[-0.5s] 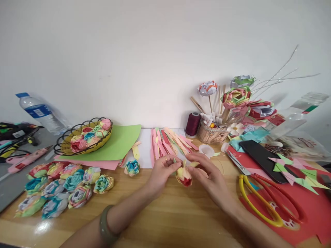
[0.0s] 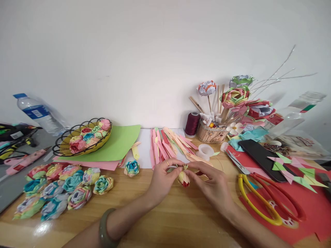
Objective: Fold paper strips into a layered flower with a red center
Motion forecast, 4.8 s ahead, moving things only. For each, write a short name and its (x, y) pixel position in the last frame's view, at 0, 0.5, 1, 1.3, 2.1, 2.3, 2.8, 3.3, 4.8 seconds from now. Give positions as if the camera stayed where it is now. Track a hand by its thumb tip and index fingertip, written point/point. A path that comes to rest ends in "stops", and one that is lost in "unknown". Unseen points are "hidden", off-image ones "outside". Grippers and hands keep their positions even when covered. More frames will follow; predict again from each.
yellow paper flower with red center and green outer petals: (184, 177) (186, 180) (188, 188) (186, 183) (187, 189) (185, 191) (182, 190) (181, 191) (178, 193)
left hand: (182, 168)/(184, 165) (183, 169)/(182, 169) (186, 175)/(181, 172) (185, 175)/(181, 174) (186, 179)/(184, 175) (187, 181)/(183, 175) (186, 177)/(180, 174) (185, 180)/(180, 175) (184, 182)/(179, 178)
right hand: (188, 171)/(186, 167) (189, 173)/(190, 172) (186, 174)/(189, 173) (187, 175)/(190, 178) (186, 175)/(192, 179) (184, 178)/(189, 178) (182, 179)/(184, 179) (181, 178)/(184, 179) (179, 181)/(184, 182)

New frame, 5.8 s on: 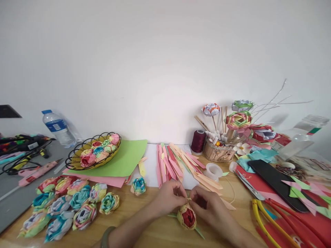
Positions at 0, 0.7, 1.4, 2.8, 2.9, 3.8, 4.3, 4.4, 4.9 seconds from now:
yellow paper flower with red center and green outer petals: (187, 216) (191, 206) (189, 210) (187, 186) (186, 186) (185, 188) (187, 194) (189, 198) (193, 195)
left hand: (187, 202)/(186, 199) (189, 188)/(188, 192) (184, 199)/(185, 199) (198, 198)/(193, 172) (198, 197)/(192, 171) (183, 174)/(188, 166) (183, 175)/(192, 179) (187, 178)/(191, 182) (190, 189)/(192, 185)
right hand: (189, 200)/(192, 207) (197, 194)/(195, 195) (191, 197)/(189, 199) (192, 189)/(196, 197) (192, 189)/(196, 199) (189, 192)/(193, 201) (195, 185)/(193, 186) (193, 186)/(193, 189) (198, 192)/(196, 188)

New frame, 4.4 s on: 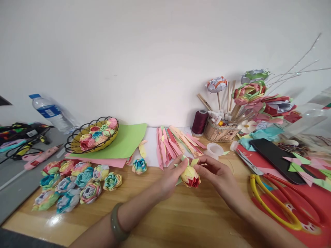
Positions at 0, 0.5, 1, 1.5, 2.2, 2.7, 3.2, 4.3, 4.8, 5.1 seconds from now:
yellow paper flower with red center and green outer petals: (190, 176) (194, 173) (196, 173) (194, 186) (192, 188) (191, 190) (191, 184) (188, 168) stops
left hand: (188, 157)/(192, 161) (191, 167)/(193, 164) (191, 167)/(192, 168) (195, 174)/(189, 171) (192, 177)/(188, 172) (193, 177)/(189, 174) (190, 173)/(190, 173) (197, 177)/(195, 158) stops
right hand: (195, 165)/(194, 167) (199, 170)/(197, 166) (199, 170)/(200, 169) (194, 173)/(201, 177) (191, 176)/(193, 177) (190, 177)/(195, 179) (195, 175)/(193, 176) (195, 167)/(197, 176) (196, 167)/(198, 175) (196, 168)/(199, 177)

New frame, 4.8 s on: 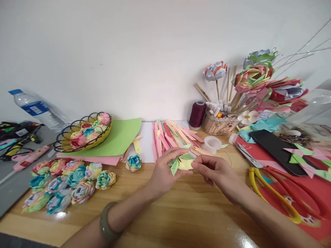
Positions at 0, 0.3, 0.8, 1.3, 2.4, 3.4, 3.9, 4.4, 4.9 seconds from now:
yellow paper flower with red center and green outer petals: (185, 163) (184, 162) (186, 158) (191, 171) (187, 182) (184, 180) (189, 170) (183, 163) (182, 163)
left hand: (193, 172)/(190, 151) (195, 173)/(190, 151) (184, 156)/(186, 152) (183, 153)/(190, 157) (188, 171)/(185, 167) (184, 168)/(185, 165) (197, 184)/(198, 160) (182, 168)/(184, 154) (189, 174)/(181, 154)
right hand: (191, 162)/(194, 171) (191, 163)/(195, 172) (195, 154)/(190, 155) (192, 158)/(186, 157) (186, 170)/(190, 170) (187, 171)/(187, 173) (199, 167)/(198, 170) (190, 165)/(193, 172) (189, 164)/(193, 172)

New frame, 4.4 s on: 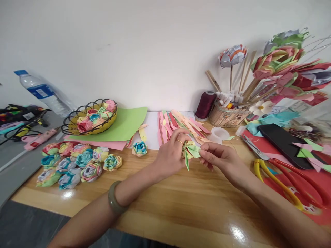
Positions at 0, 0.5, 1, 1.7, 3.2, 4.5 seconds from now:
yellow paper flower with red center and green outer petals: (191, 151) (189, 150) (193, 155) (200, 157) (199, 160) (190, 147)
left hand: (189, 156)/(191, 143) (196, 161)/(189, 142) (199, 167)/(196, 148) (198, 151)/(198, 148) (205, 166)/(209, 151) (200, 157)/(196, 137)
right hand: (198, 152)/(200, 160) (198, 151)/(200, 160) (203, 151)/(197, 144) (201, 148)/(201, 149) (206, 155)/(201, 152) (201, 149)/(210, 162)

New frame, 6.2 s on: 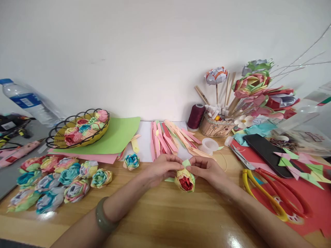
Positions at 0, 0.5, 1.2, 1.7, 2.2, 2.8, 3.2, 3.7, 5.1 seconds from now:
yellow paper flower with red center and green outer petals: (185, 179) (185, 179) (182, 161) (183, 162) (183, 163) (186, 168) (187, 170) (187, 176) (187, 169)
left hand: (188, 167)/(185, 165) (185, 168)/(181, 165) (191, 172)/(188, 147) (186, 168)/(186, 157) (191, 170)/(188, 156) (196, 181)/(189, 160) (187, 159)/(187, 162) (188, 166)/(184, 165) (193, 175)/(194, 157)
right hand: (185, 168)/(186, 169) (184, 169)/(187, 170) (198, 159)/(198, 157) (188, 164)/(191, 172) (189, 163)/(194, 171) (191, 163)/(188, 161) (191, 160)/(191, 163) (188, 165)/(190, 166) (197, 165)/(192, 163)

